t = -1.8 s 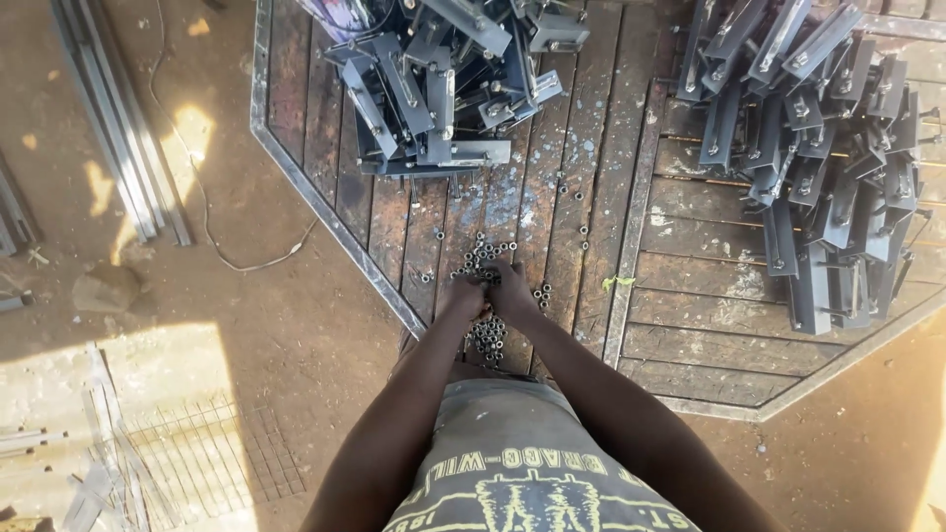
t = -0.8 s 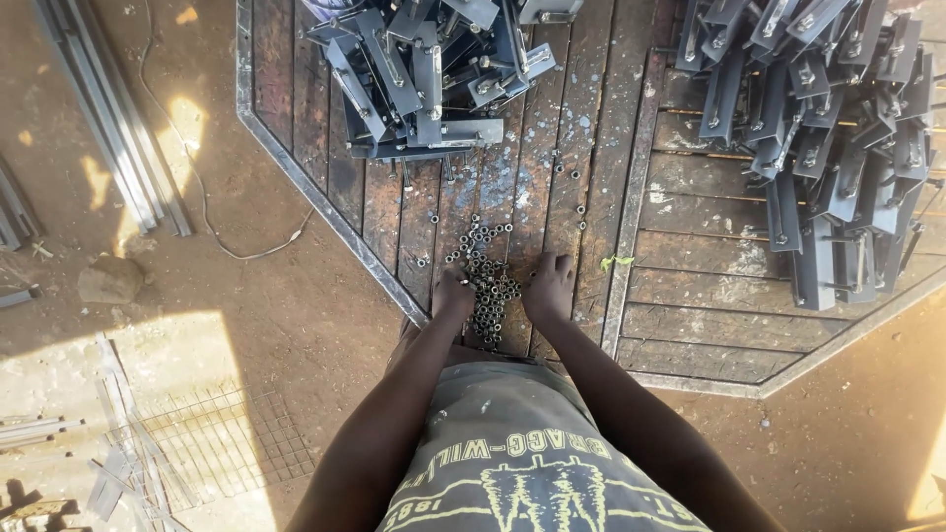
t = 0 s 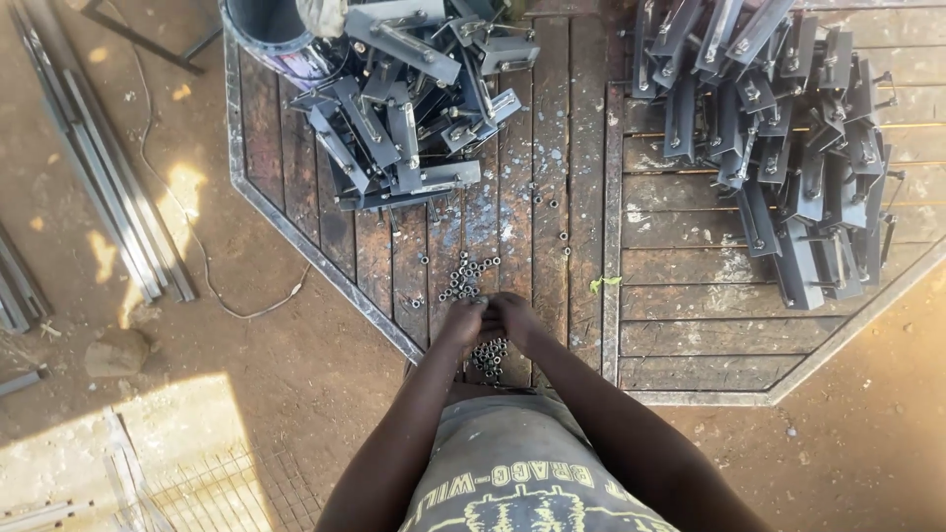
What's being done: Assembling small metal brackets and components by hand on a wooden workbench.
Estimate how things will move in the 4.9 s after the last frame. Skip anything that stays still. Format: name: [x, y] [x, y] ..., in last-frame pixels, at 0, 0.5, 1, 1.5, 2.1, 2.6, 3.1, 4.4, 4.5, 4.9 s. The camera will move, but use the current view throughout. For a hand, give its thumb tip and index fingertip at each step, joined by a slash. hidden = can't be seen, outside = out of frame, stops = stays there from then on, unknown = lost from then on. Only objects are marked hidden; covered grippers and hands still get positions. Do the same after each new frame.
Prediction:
grey metal bracket with bolts: [680, 118] [680, 118] [685, 129] [635, 175] [483, 273] [476, 328] [476, 324] [471, 299] stops
handful of steel nuts: [489, 315] [636, 208] [657, 193] [626, 252] [563, 321] [534, 322] [534, 366] hidden hidden hidden
left hand: [488, 302]/[492, 301] [492, 283]/[495, 282] [490, 281]/[490, 280] [512, 274]/[508, 275] [469, 245]/[485, 244] [443, 314]/[471, 308] [454, 315]/[472, 311] [454, 303]/[456, 285] [453, 303]/[458, 285] [452, 298]/[468, 286]
right hand: [490, 297]/[482, 294] [673, 173]/[654, 185] [680, 167]/[676, 185] [645, 216]/[641, 232] [562, 300]/[558, 290] [546, 298]/[531, 299] [524, 358]/[520, 338] [514, 347]/[513, 356] [521, 345]/[513, 351] [517, 365]/[504, 360]

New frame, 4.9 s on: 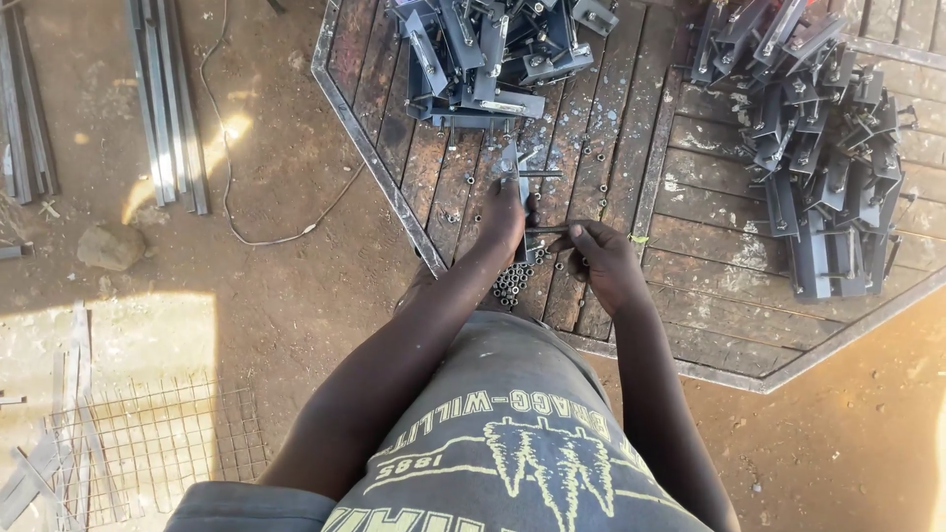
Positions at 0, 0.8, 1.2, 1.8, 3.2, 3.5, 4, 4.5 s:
grey metal bracket with bolts: [519, 201] [528, 205] [535, 214] [541, 217] [538, 204] stops
left hand: [512, 182]/[524, 183] [513, 187]/[529, 193] [533, 192]/[544, 198] [538, 192]/[547, 199] [539, 178]/[551, 190] [537, 178]/[549, 189] stops
right hand: [573, 228]/[558, 228] [579, 238]/[574, 228] [579, 241]/[573, 251] [600, 233]/[567, 248] [588, 228]/[568, 254] [588, 232]/[571, 255] [570, 241]/[571, 232] [582, 231]/[563, 273]

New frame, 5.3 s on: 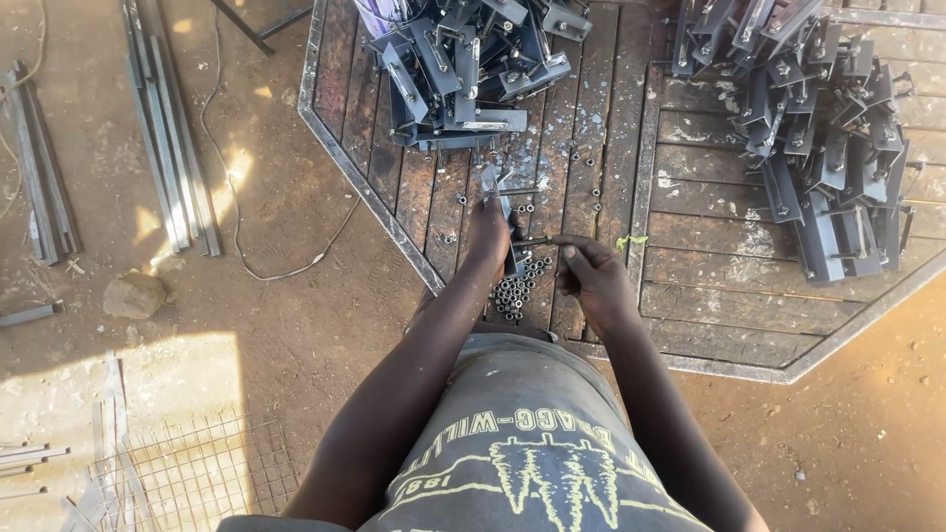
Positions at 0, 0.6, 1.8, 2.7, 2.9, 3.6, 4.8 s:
grey metal bracket with bolts: [503, 219] [502, 218] [507, 216] [492, 185] [484, 182] [532, 200] [543, 211]
small steel hex nut: hidden hidden hidden [537, 210] [544, 215] [569, 232] [575, 253]
left hand: [490, 199]/[504, 203] [490, 199]/[500, 203] [499, 197]/[512, 203] [487, 155]/[499, 171] [477, 157]/[490, 168] [531, 174]/[533, 176] [542, 180]/[558, 193]
right hand: [568, 250]/[557, 240] [538, 261]/[541, 254] [537, 253]/[547, 261] [575, 240]/[572, 240] [559, 274]/[568, 259] [587, 193]/[594, 191] [598, 198]/[596, 188]

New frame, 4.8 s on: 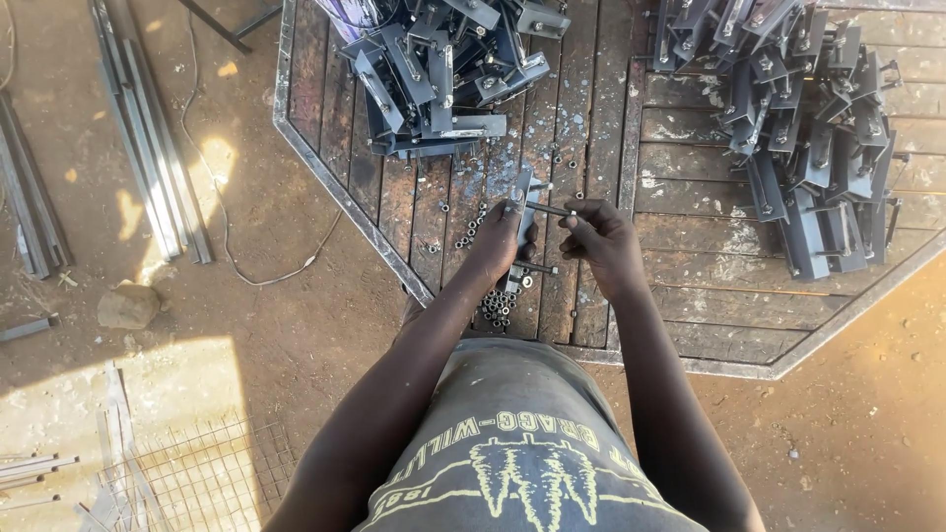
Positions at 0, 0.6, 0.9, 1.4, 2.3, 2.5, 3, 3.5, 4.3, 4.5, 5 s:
grey metal bracket with bolts: [520, 229] [519, 225] [514, 221] [466, 218] [491, 224] [487, 225] [488, 233] [486, 233] [492, 229] stops
small steel hex nut: [554, 270] [555, 267] [550, 260] [543, 258] [531, 255] [528, 255] [527, 265] [525, 268] [534, 266] stops
small steel hex nut: hidden hidden hidden hidden [542, 198] [535, 203] [533, 213] [533, 216] [543, 211] stops
left hand: [517, 199]/[535, 209] [520, 194]/[537, 208] [509, 189]/[527, 204] [454, 192]/[465, 200] [483, 197]/[496, 208] [479, 197]/[494, 208] [481, 208]/[494, 219] [482, 207]/[496, 221] [491, 205]/[504, 213] [488, 204]/[502, 212] [500, 201]/[507, 212]
right hand: [573, 218]/[572, 207] [587, 199]/[570, 212] [581, 204]/[577, 204] [523, 268]/[520, 257] [541, 208]/[543, 192] [535, 213]/[537, 198] [533, 218]/[533, 211] [529, 222]/[534, 206] [560, 193]/[531, 207] [543, 208]/[538, 215] [557, 193]/[537, 218]

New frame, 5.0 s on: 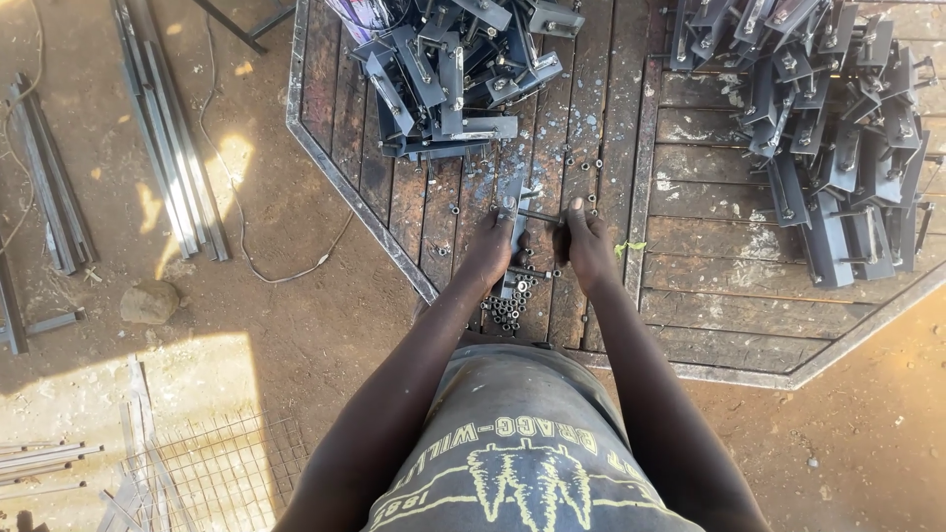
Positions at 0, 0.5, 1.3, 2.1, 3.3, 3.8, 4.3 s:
grey metal bracket with bolts: [511, 233] [518, 231] [531, 236] [515, 215] [493, 218] [505, 228] [519, 226]
small steel hex nut: [548, 275] [553, 275] [562, 279] hidden [540, 232] [550, 255] hidden
small steel hex nut: [563, 222] [564, 217] hidden [558, 192] [526, 182] [546, 202] hidden
left hand: [516, 210]/[523, 220] [520, 204]/[532, 217] [536, 211]/[546, 223] [500, 200]/[513, 206] [475, 197]/[492, 198] [500, 201]/[513, 210] [516, 215]/[525, 221]
right hand: [574, 203]/[553, 228] [563, 213]/[557, 229] [577, 205]/[573, 225] [526, 253]/[538, 244] [551, 284]/[553, 272] [578, 210]/[581, 200] [547, 200]/[545, 184]

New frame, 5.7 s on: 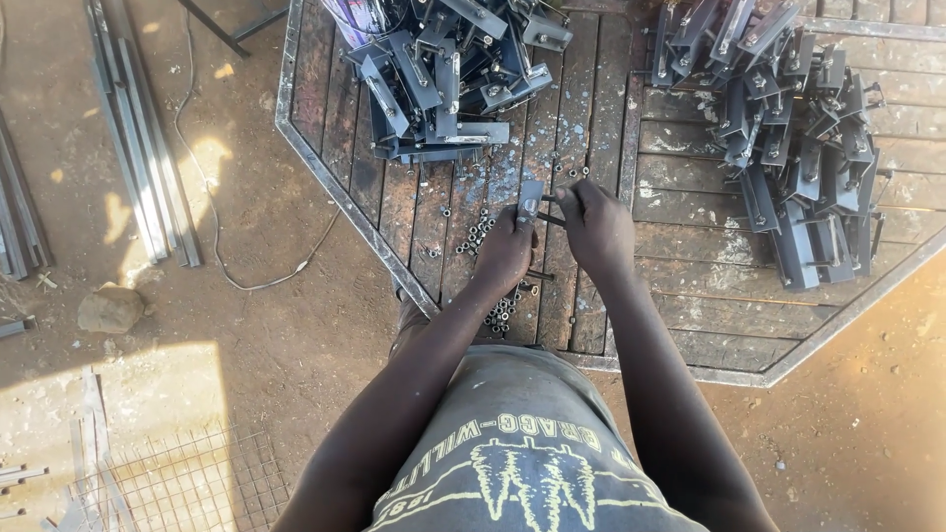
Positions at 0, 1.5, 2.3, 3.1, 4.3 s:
grey metal bracket with bolts: [526, 229] [481, 256] [478, 251] [486, 253] [484, 239]
small steel hex nut: [551, 278] [513, 293] [514, 288] [528, 283] hidden
left hand: [524, 212]/[532, 223] [481, 233]/[493, 250] [476, 229]/[488, 237] [483, 229]/[498, 238] [473, 217]/[491, 227]
right hand: [559, 192]/[569, 200] [527, 299]/[515, 278] [540, 249]/[535, 243] [555, 243]/[558, 228] [505, 282]/[505, 267]

